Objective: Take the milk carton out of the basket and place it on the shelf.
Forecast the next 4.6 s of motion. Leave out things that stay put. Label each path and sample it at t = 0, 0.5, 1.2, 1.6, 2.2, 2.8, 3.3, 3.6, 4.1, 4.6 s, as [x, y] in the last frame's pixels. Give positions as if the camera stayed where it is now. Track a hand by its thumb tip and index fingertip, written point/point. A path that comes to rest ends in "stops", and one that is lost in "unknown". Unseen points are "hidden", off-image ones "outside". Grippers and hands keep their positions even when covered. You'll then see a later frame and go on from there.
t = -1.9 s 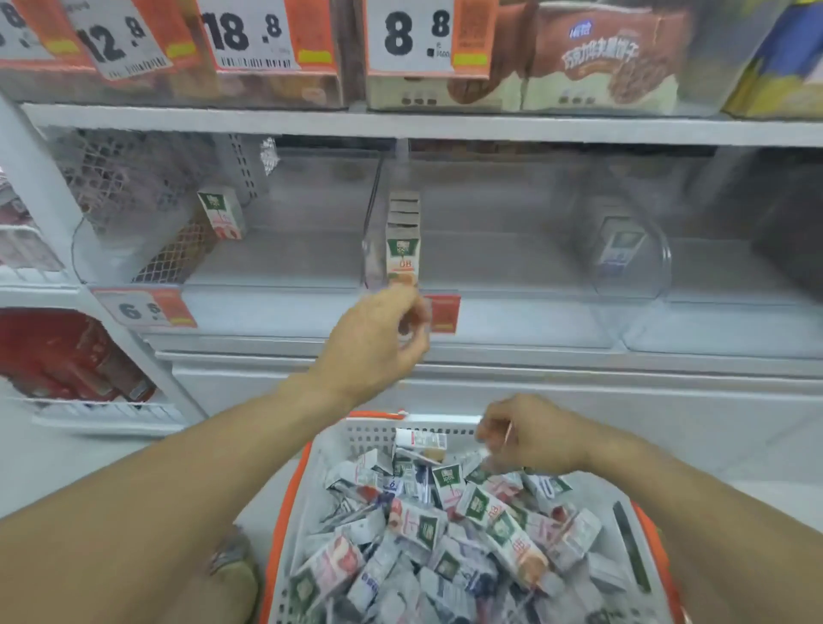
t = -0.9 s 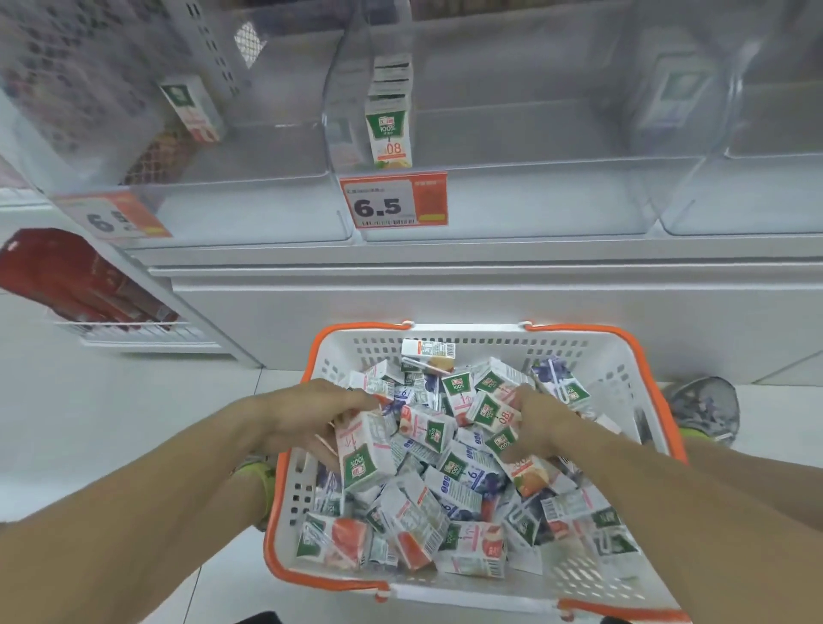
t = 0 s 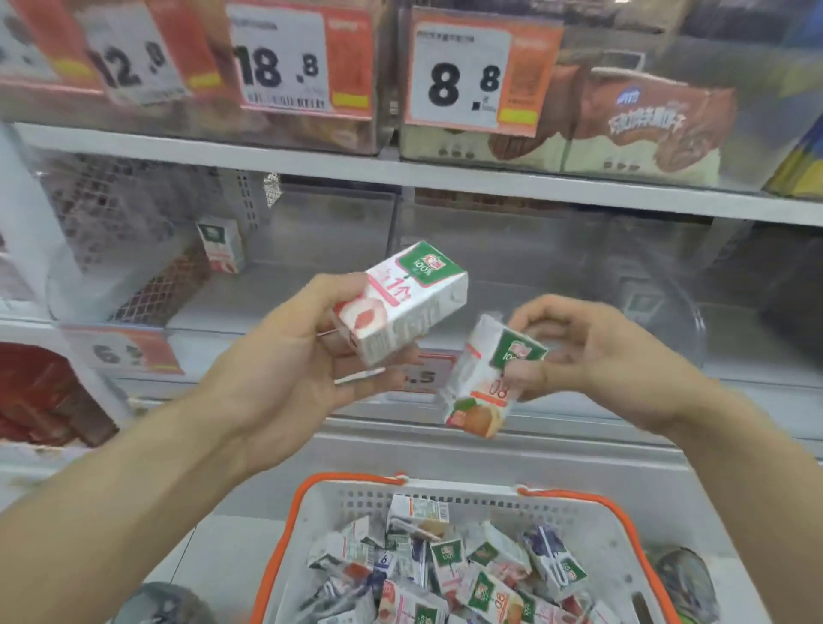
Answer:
orange juice carton: [490, 377] [406, 314] hidden hidden hidden [412, 314] stops
pink peach juice carton: [401, 300] [331, 295] [282, 319] [199, 242] [201, 252] stops
blueberry juice carton: hidden hidden hidden hidden hidden hidden [357, 615] [345, 590] [308, 549] [295, 496]
left hand: [373, 292]/[409, 306] [351, 319]/[350, 319] [290, 352]/[284, 318] [184, 352]/[148, 334] [181, 351]/[145, 324] [333, 555]/[336, 527] outside/[358, 588] [348, 601]/[342, 579] [311, 519]/[294, 535] [317, 449]/[316, 466]
right hand: [512, 385]/[512, 348] [407, 324]/[421, 289] [298, 314]/[304, 286] [201, 238]/[229, 219] [219, 250]/[218, 235] [409, 562]/[406, 560] outside outside outside outside

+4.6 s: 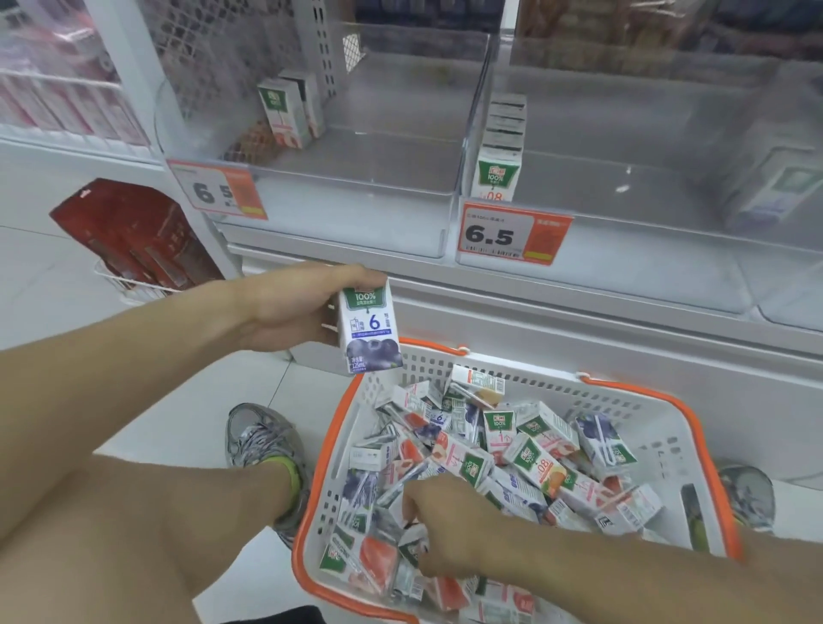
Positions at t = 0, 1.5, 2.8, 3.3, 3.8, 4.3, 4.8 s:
blueberry juice carton: [369, 325] [297, 357] [256, 264] [346, 254] [705, 208] outside [822, 195]
pink peach juice carton: [415, 540] [383, 348] [277, 122] stops
left hand: [391, 285]/[389, 305] [361, 335]/[370, 328] [252, 235]/[246, 215] [349, 222]/[346, 193] [706, 199]/[652, 156] [667, 243]/[678, 231] [662, 254]/[679, 238]
right hand: [427, 557]/[412, 512] [395, 359]/[393, 311] [270, 138]/[295, 105] [389, 227]/[372, 209] [715, 232]/[727, 176] outside [805, 222]/outside

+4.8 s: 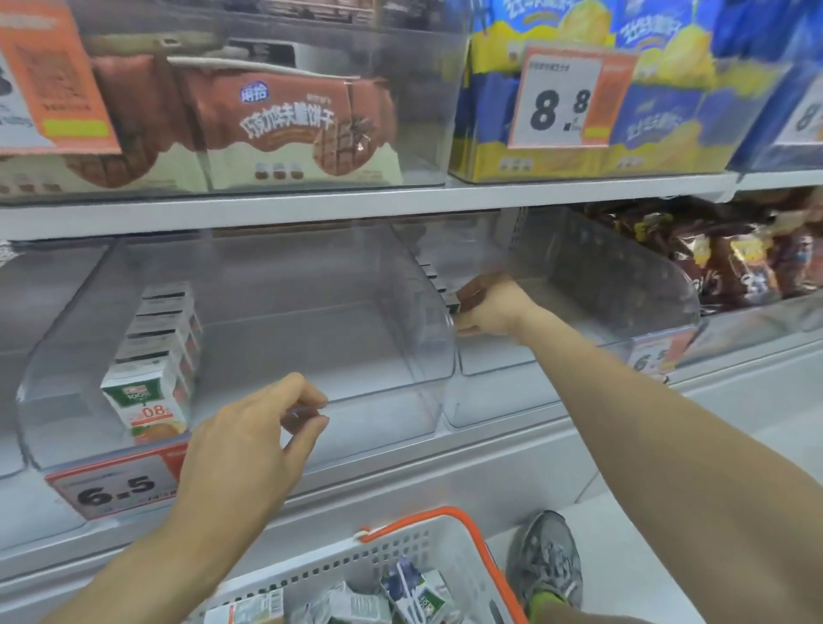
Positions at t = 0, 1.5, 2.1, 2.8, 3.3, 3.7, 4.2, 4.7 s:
blueberry juice carton: [450, 306] hidden hidden hidden hidden hidden [208, 423] hidden
blueberry juice carton: hidden outside outside outside outside outside outside [483, 329]
pink peach juice carton: hidden outside outside [4, 484] outside outside stops
left hand: [326, 426]/[322, 415] outside outside outside outside outside outside [337, 435]/[322, 383]
right hand: [450, 330]/[460, 307] outside outside outside/[58, 453] outside outside outside [482, 347]/[526, 298]

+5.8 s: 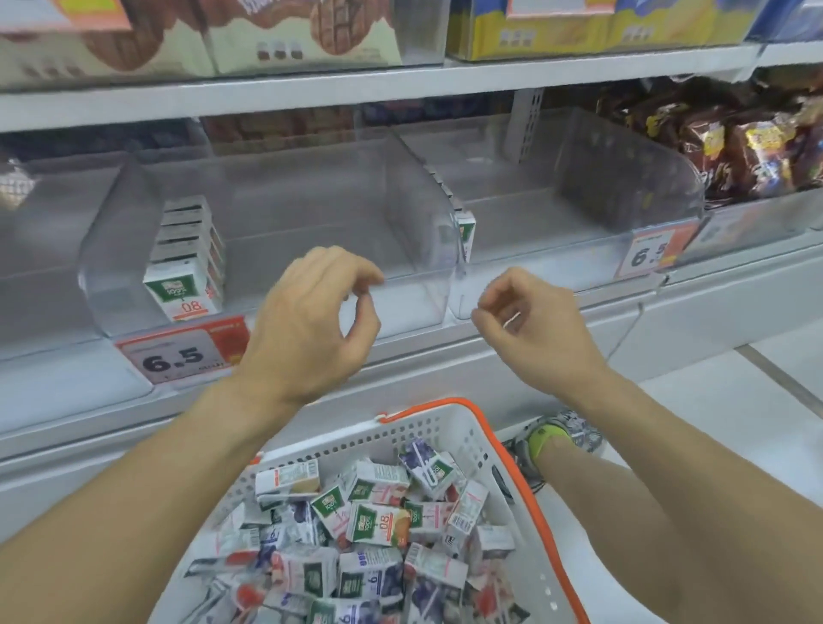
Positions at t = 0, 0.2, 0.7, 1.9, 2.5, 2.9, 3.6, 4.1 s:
pink peach juice carton: [377, 482] [377, 482] [383, 481] [250, 457] [200, 430] [184, 428] [243, 442] [255, 442]
pink peach juice carton: [465, 511] [465, 511] [456, 532] [312, 366] [237, 397] [237, 416] [294, 428] [325, 376]
left hand: [362, 296]/[372, 282] [409, 411]/[404, 393] [370, 496]/[366, 460] [235, 424]/[246, 450] [174, 373]/[227, 432] [196, 378]/[242, 398] [251, 394]/[273, 413] [251, 399]/[269, 429]
right hand: [481, 311]/[486, 310] [464, 469]/[459, 452] [477, 515]/[438, 505] [341, 355]/[332, 339] [282, 431]/[271, 380] [267, 473]/[255, 428] [292, 476]/[294, 412] [322, 405]/[324, 369]

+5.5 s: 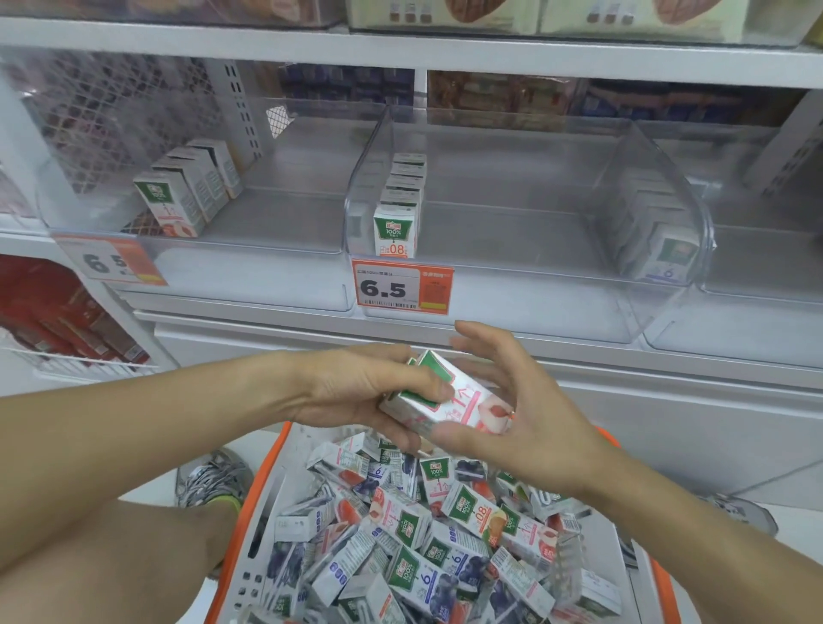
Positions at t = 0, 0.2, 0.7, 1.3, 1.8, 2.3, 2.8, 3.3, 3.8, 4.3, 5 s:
pink peach juice carton: [455, 398] [420, 412] [222, 248] [155, 213] [143, 221] [131, 221] stops
pink peach juice carton: [414, 409] [381, 389] [217, 199] [161, 188] [159, 209] stops
blueberry juice carton: [341, 566] [341, 566] [341, 566] [341, 566] [341, 566] [341, 566] [337, 549] [334, 531] [339, 394] [402, 352] [427, 371]
blueberry juice carton: [422, 582] [422, 582] [422, 582] [422, 582] [422, 582] [422, 582] [409, 573] [404, 580] [427, 465] [483, 360] [520, 334]
left hand: [452, 402]/[453, 397] [406, 419]/[408, 381] [233, 281]/[229, 204] [161, 238]/[170, 159] [136, 231]/[151, 164] [308, 394]/[307, 397] [358, 565]/[371, 521] [348, 536]/[336, 499] [363, 387]/[346, 392] [403, 315]/[428, 359] [469, 395]/[466, 388]
right hand: [432, 442]/[451, 327] [423, 454]/[420, 383] [338, 302]/[341, 238] [334, 254]/[346, 186] [340, 272]/[351, 214] [335, 355]/[332, 352] [427, 587]/[402, 522] [410, 603]/[402, 542] [417, 478]/[412, 427] [482, 367]/[499, 326] [518, 358]/[552, 334]

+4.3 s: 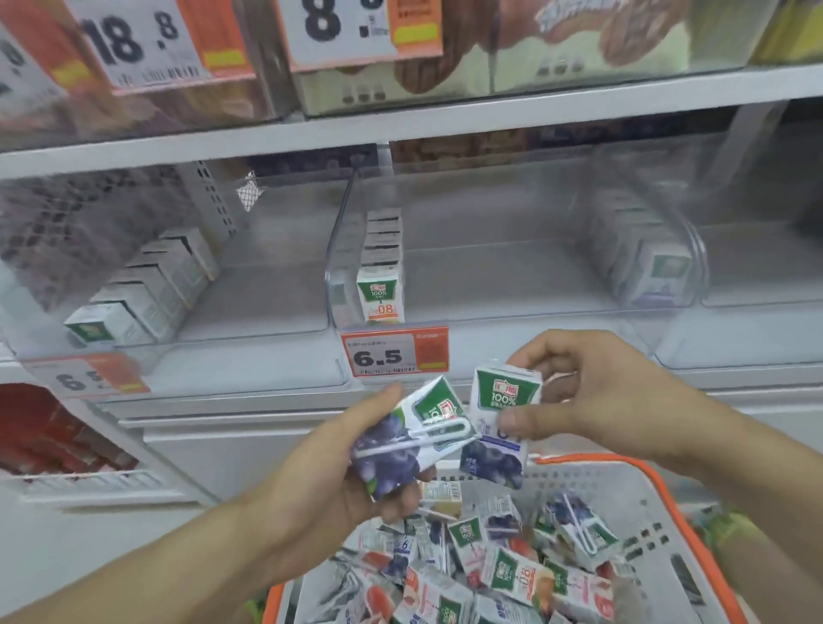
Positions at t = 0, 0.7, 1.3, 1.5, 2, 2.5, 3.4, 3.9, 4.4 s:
blueberry juice carton: [411, 435] [456, 451] [434, 435] [424, 434] [452, 436] [481, 444] [805, 374] outside [817, 245]
blueberry juice carton: [500, 425] [540, 385] [506, 399] [504, 408] [502, 408] [520, 417] [782, 335] outside outside
left hand: [406, 393]/[441, 433] [495, 476]/[488, 461] [475, 420]/[466, 415] [472, 438]/[447, 412] [502, 466]/[473, 406] [515, 496]/[510, 403] [663, 436]/[601, 322] [752, 317]/[694, 200] [751, 319]/[708, 198]
right hand: [501, 435]/[509, 383] [537, 416]/[567, 382] [501, 423]/[519, 383] [495, 415]/[524, 365] [484, 445]/[498, 385] [482, 469]/[498, 392] [681, 390]/[651, 328] outside [777, 269]/[763, 183]

